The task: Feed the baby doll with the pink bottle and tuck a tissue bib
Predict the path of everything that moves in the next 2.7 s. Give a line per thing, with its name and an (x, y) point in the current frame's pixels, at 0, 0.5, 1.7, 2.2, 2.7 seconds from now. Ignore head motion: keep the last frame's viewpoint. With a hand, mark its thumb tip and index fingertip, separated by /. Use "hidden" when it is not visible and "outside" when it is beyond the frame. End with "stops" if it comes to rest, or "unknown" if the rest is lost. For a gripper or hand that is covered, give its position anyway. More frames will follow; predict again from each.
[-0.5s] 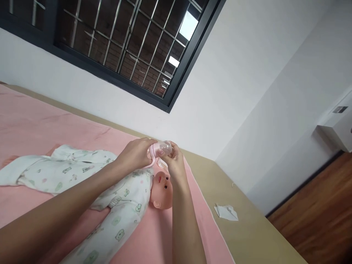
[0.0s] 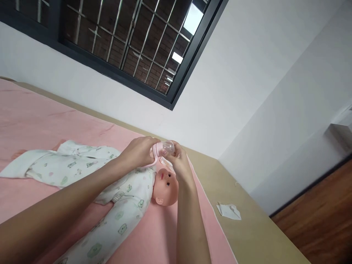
pink baby bottle: (156, 151) (157, 152) (144, 130) (129, 134) (125, 139)
clear bottle cap: (168, 148) (169, 150) (190, 174) (193, 172) (196, 172)
left hand: (154, 153)/(156, 152) (152, 153)/(160, 148) (152, 139)/(144, 127) (132, 139)/(129, 130) (124, 143)/(124, 136)
right hand: (161, 149)/(165, 142) (162, 153)/(165, 144) (186, 173)/(195, 171) (192, 169)/(195, 171) (197, 168)/(195, 165)

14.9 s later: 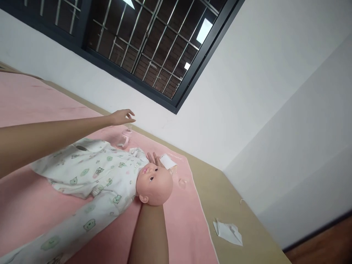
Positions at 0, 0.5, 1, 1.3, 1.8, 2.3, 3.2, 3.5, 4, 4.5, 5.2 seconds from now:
baby doll in white printed onesie: (98, 172) (102, 180) (102, 182) (103, 182) (105, 178) stops
white tissue: (167, 161) (167, 161) (167, 161) (167, 161) (167, 161) (167, 161) (167, 161) (168, 159) (174, 162) (148, 159) (156, 147)
left hand: (136, 122)/(134, 116) (172, 170)/(161, 175) (180, 169)/(172, 179) (178, 179)/(166, 189) (176, 167)/(168, 169) (170, 156)/(162, 162) (160, 147)/(160, 151) (160, 147)/(160, 150) (154, 150)/(161, 145) (157, 155)/(159, 147) (158, 147)/(162, 143)

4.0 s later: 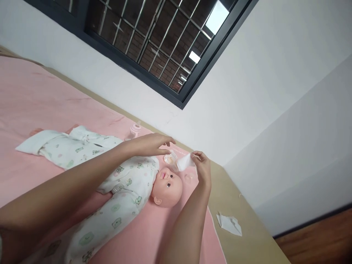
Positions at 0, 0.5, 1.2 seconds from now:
white tissue: (185, 161) (167, 162) (177, 152)
left hand: (170, 152)/(174, 145) (174, 157)/(174, 149) (180, 152)/(182, 147)
right hand: (192, 154)/(192, 153) (176, 151)/(171, 144) (181, 140)/(186, 130)

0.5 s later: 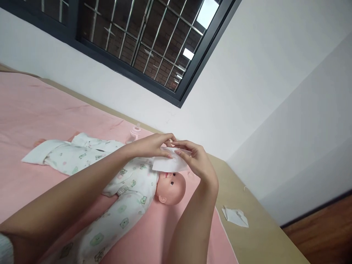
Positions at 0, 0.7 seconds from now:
white tissue: (168, 161) (176, 150)
left hand: (175, 155)/(174, 147) (180, 149)/(181, 145)
right hand: (176, 149)/(170, 143) (179, 138)/(184, 128)

